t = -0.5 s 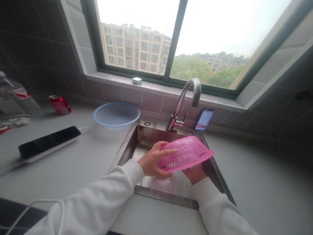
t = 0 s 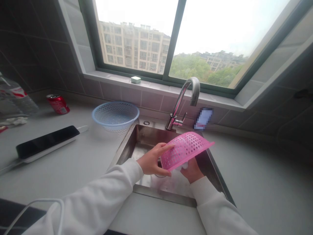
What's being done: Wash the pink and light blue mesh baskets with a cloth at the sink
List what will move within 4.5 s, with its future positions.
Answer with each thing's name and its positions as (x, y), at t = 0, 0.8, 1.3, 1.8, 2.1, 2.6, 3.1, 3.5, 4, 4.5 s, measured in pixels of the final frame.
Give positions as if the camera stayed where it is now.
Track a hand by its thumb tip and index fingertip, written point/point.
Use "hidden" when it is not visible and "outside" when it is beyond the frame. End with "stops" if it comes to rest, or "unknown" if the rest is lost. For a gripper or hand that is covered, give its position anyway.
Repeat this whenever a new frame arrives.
pink mesh basket: (186, 149) (183, 158) (183, 156) (183, 155) (182, 153) (183, 154) (184, 154) (181, 154) (185, 155) (184, 154)
white cloth: hidden hidden (183, 153) (182, 156) (175, 157) (181, 159) (178, 159) (178, 153) (176, 160) (173, 161)
left hand: (170, 177)/(175, 145) (169, 165)/(169, 140) (168, 167)/(170, 140) (168, 168)/(170, 141) (166, 167)/(164, 135) (167, 171)/(169, 139) (166, 170)/(169, 138) (168, 165)/(166, 136) (167, 168)/(169, 139) (167, 168)/(169, 139)

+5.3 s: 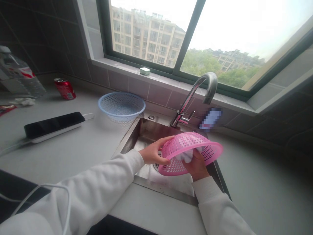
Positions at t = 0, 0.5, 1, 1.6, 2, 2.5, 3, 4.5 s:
white cloth: (186, 155) (184, 155) (176, 159) (179, 158) (177, 157) (184, 156) (188, 153) (178, 159)
right hand: (189, 144)/(185, 142) (186, 145)/(184, 140) (177, 151)/(177, 145) (181, 150)/(180, 144) (178, 149)/(179, 142) (187, 145)/(183, 141) (190, 143)/(188, 138) (180, 150)/(178, 145)

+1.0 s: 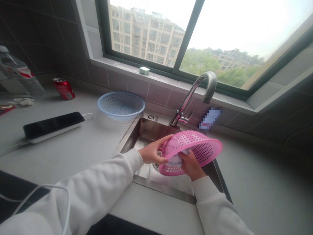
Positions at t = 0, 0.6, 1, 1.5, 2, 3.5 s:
white cloth: (176, 159) (178, 157) (177, 156) (184, 155) (188, 152) (178, 158)
right hand: (177, 150)/(177, 144) (181, 149)/(180, 143) (177, 148)/(178, 141) (186, 144)/(182, 141) (189, 142)/(188, 137) (179, 149)/(178, 144)

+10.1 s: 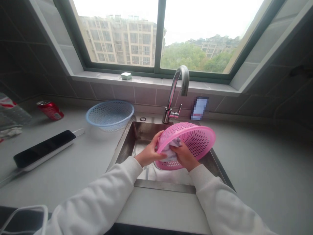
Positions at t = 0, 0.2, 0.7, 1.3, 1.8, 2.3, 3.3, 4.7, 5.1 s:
pink mesh basket: (185, 145) (182, 149) (182, 146) (183, 146) (180, 146) (178, 146) (179, 148) stops
white cloth: (170, 151) (175, 149) (177, 147) (168, 155) (166, 155) (166, 156) (166, 157) (165, 157) (168, 155)
right hand: (169, 144)/(168, 138) (176, 139)/(173, 136) (176, 138)/(174, 136) (166, 146)/(166, 140) (164, 148)/(165, 141) (164, 148)/(164, 141) (166, 147)/(166, 140) (164, 149)/(165, 141) (167, 146)/(167, 140)

